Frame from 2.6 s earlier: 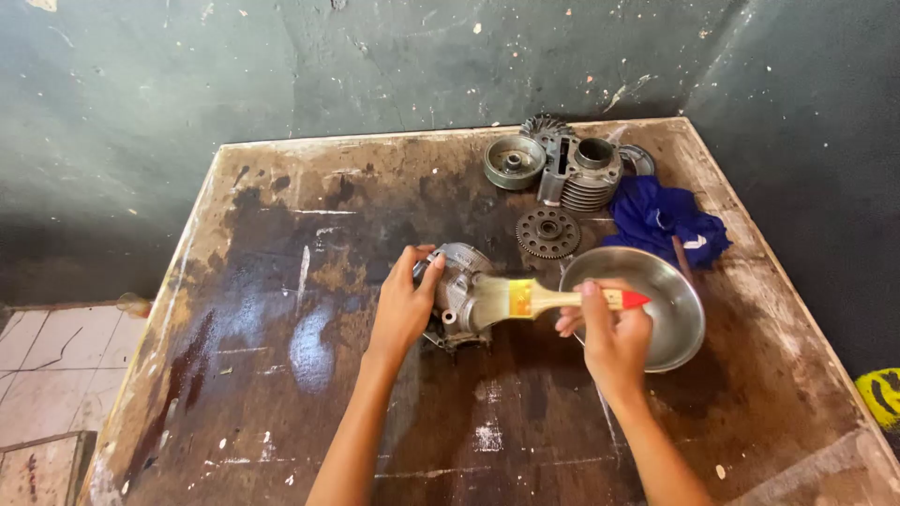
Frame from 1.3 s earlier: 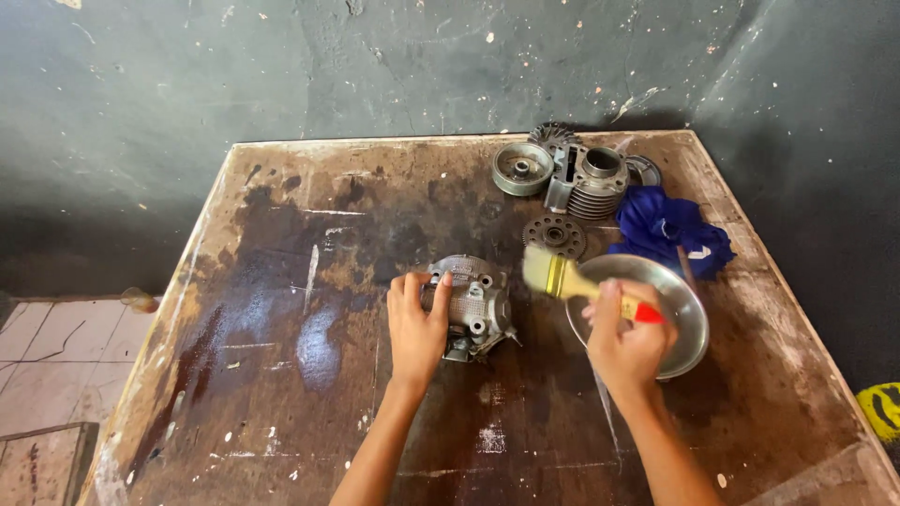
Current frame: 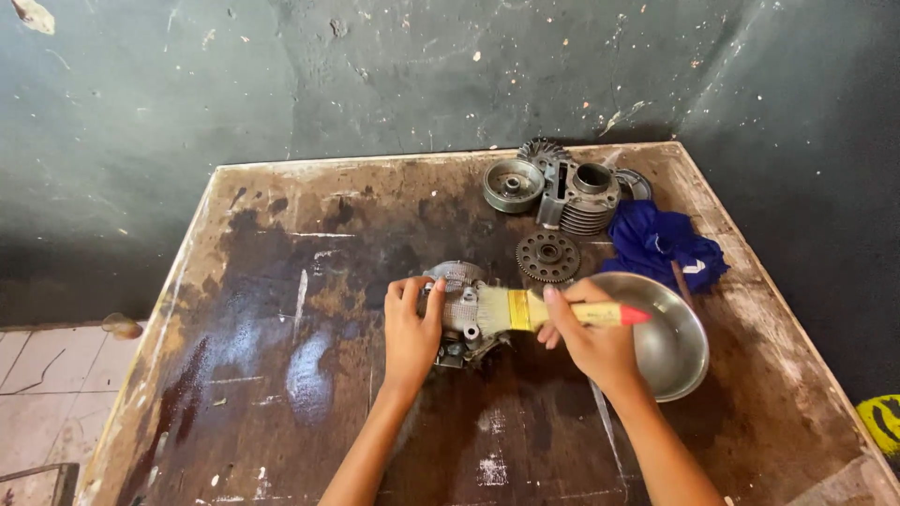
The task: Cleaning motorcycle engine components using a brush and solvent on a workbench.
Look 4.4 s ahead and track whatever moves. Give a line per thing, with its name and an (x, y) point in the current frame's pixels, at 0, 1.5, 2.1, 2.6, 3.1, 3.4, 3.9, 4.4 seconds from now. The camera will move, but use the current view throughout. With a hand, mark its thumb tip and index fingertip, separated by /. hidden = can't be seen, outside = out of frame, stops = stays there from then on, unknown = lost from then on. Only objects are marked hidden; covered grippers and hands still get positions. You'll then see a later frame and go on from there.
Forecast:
yellow paintbrush with red tip: (557, 312) (578, 309) (543, 324) (550, 321) (569, 326) (551, 336) (568, 316) (549, 343)
silver cylinder head: (460, 315) (449, 326) (448, 319) (459, 330) (465, 330) stops
left hand: (441, 287)/(429, 281) (583, 359)/(588, 371) (443, 295)/(449, 276) (453, 310)/(451, 281) (459, 312)/(450, 284) (449, 314)/(435, 282) stops
right hand: (547, 300)/(549, 312) (569, 292)/(576, 305) (552, 307)/(555, 319) (544, 306)/(549, 324) (555, 308)/(565, 323) (531, 333)/(538, 347) (554, 301)/(560, 317) (541, 327)/(547, 336)

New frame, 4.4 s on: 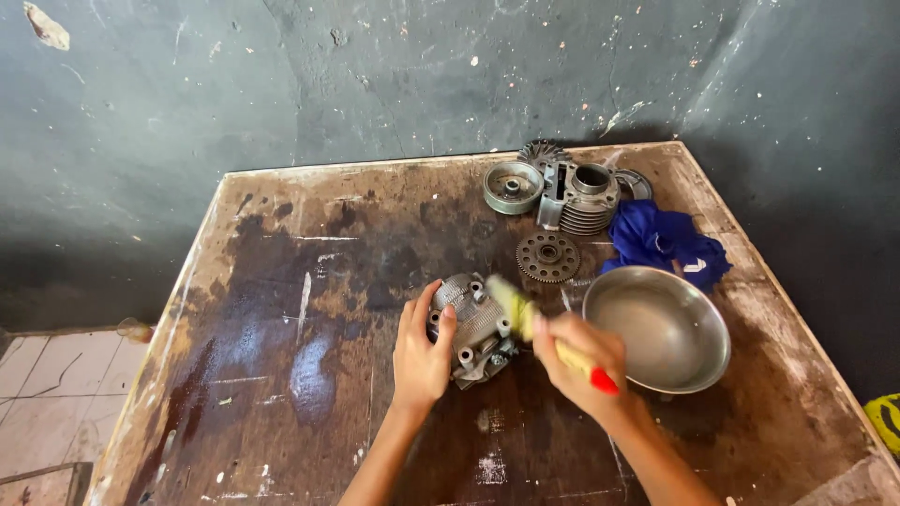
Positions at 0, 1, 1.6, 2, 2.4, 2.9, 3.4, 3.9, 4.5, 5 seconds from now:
yellow paintbrush with red tip: (550, 337) (547, 349) (545, 341) (546, 340) (561, 333) (533, 378) (551, 353) (571, 334) (527, 385) (560, 348)
right hand: (541, 321)/(548, 330) (522, 351)/(536, 357) (547, 317)/(552, 331) (544, 321)/(549, 334) (553, 311)/(557, 323) (521, 356)/(531, 368) (526, 349)/(536, 360) (559, 311)/(564, 326) (506, 371)/(519, 382) (545, 335)/(557, 345)

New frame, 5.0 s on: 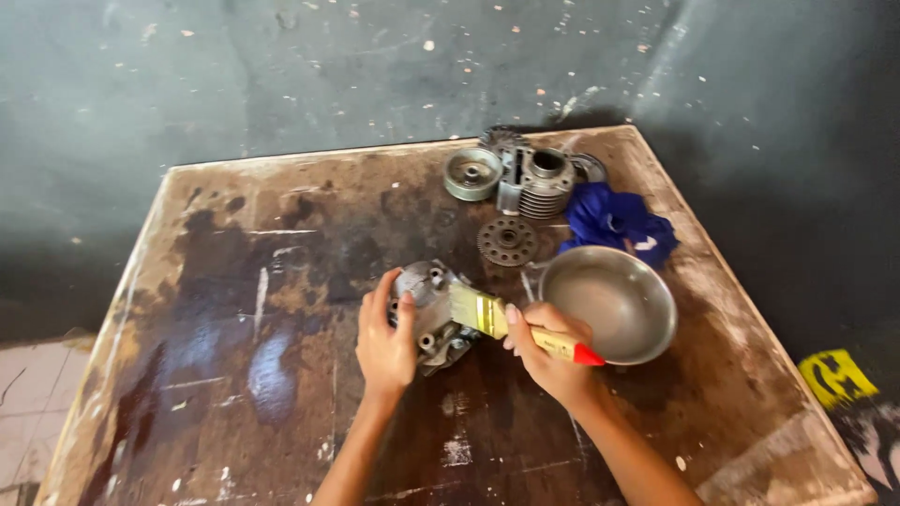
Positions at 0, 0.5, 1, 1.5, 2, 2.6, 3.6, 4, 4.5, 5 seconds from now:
yellow paintbrush with red tip: (523, 330) (663, 302) (537, 306) (529, 309) (527, 323) (504, 363) (516, 334) (520, 328) (513, 365) (504, 358)
right hand: (508, 318)/(520, 328) (655, 285)/(663, 302) (535, 292)/(541, 304) (514, 297)/(516, 310) (514, 310)/(521, 325) (487, 356)/(496, 363) (502, 321)/(513, 335) (505, 318)/(514, 329) (497, 356)/(501, 365) (487, 347)/(502, 361)

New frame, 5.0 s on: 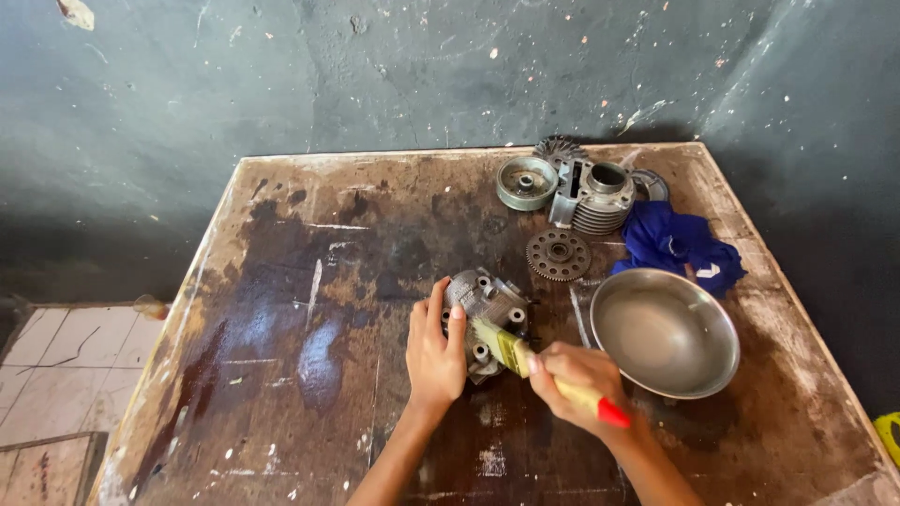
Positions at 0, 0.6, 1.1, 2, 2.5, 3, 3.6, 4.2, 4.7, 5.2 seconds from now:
yellow paintbrush with red tip: (547, 372) (574, 346) (569, 355) (565, 343) (570, 321) (560, 328) (546, 375) (570, 329) (555, 377) (566, 347)
left hand: (455, 311)/(443, 284) (456, 312)/(444, 285) (455, 311)/(443, 283) (455, 313)/(441, 284) (458, 313)/(442, 284) (457, 311)/(441, 284) (458, 311)/(442, 287) (457, 313)/(442, 288) (466, 322)/(448, 287) (473, 331)/(452, 295)
right hand: (530, 360)/(545, 376) (563, 328)/(571, 340) (558, 339)/(564, 348) (553, 325)/(562, 338) (557, 313)/(562, 326) (548, 316)/(556, 332) (528, 361)/(548, 375) (558, 316)/(566, 331) (538, 367)/(544, 377) (554, 337)/(557, 348)

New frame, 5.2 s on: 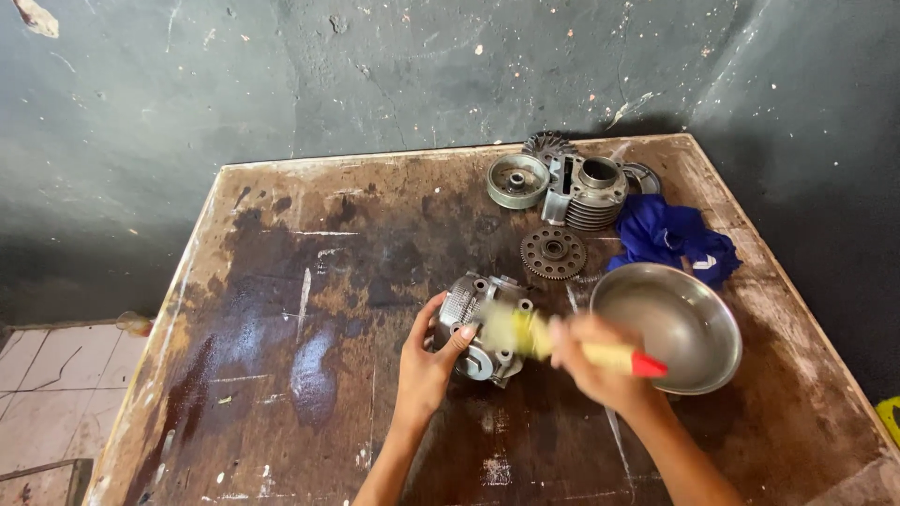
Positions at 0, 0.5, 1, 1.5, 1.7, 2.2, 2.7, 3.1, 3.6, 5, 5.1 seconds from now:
yellow paintbrush with red tip: (567, 343) (542, 335) (545, 321) (588, 316) (567, 365) (587, 349) (591, 358) (581, 362) (603, 352) (575, 393) (586, 384)
left hand: (472, 330)/(449, 295) (472, 329)/(445, 293) (475, 335)/(446, 302) (475, 359)/(446, 334) (476, 361)/(445, 348) (494, 344)/(461, 349) (474, 345)/(466, 347) (466, 334)/(457, 333) (467, 340)/(458, 342) (472, 343)/(465, 349) (471, 344)/(463, 349)
right hand: (554, 334)/(558, 345) (526, 326)/(536, 336) (530, 308)/(537, 327) (575, 302)/(578, 315) (548, 344)/(566, 363) (572, 331)/(586, 349) (581, 336)/(588, 348) (574, 344)/(582, 361) (593, 332)/(594, 342) (561, 378)/(572, 389) (576, 370)/(588, 383)

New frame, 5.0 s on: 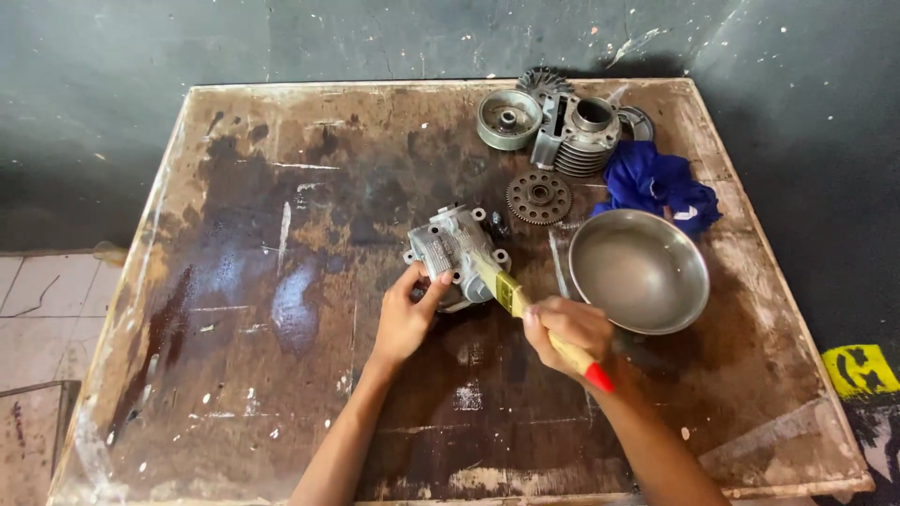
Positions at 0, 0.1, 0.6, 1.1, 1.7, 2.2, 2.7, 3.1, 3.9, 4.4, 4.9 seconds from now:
yellow paintbrush with red tip: (541, 323) (552, 315) (545, 305) (565, 288) (641, 276) (706, 269) (548, 296) (537, 330) (546, 318) (547, 300) (525, 322)
silver cylinder head: (456, 256) (454, 256) (453, 257) (456, 260) (455, 266) (461, 264) (453, 264) (457, 260) (457, 265) (452, 273) (451, 275)
left hand: (445, 275)/(439, 281) (445, 276)/(438, 281) (446, 277)/(436, 286) (445, 279)/(438, 288) (443, 281)/(440, 286) (448, 278)/(444, 280) (446, 279)/(436, 288) (447, 278)/(438, 286) (427, 268)/(426, 279) (410, 263)/(420, 275) (406, 267)/(416, 272)
right hand: (529, 310)/(539, 320) (544, 302)/(554, 314) (536, 292)/(542, 303) (558, 270)/(561, 286) (633, 254)/(640, 275) (697, 245)/(697, 264) (543, 271)/(547, 286) (526, 320)/(534, 329) (535, 306)/(545, 323) (532, 295)/(539, 308) (516, 307)/(528, 326)

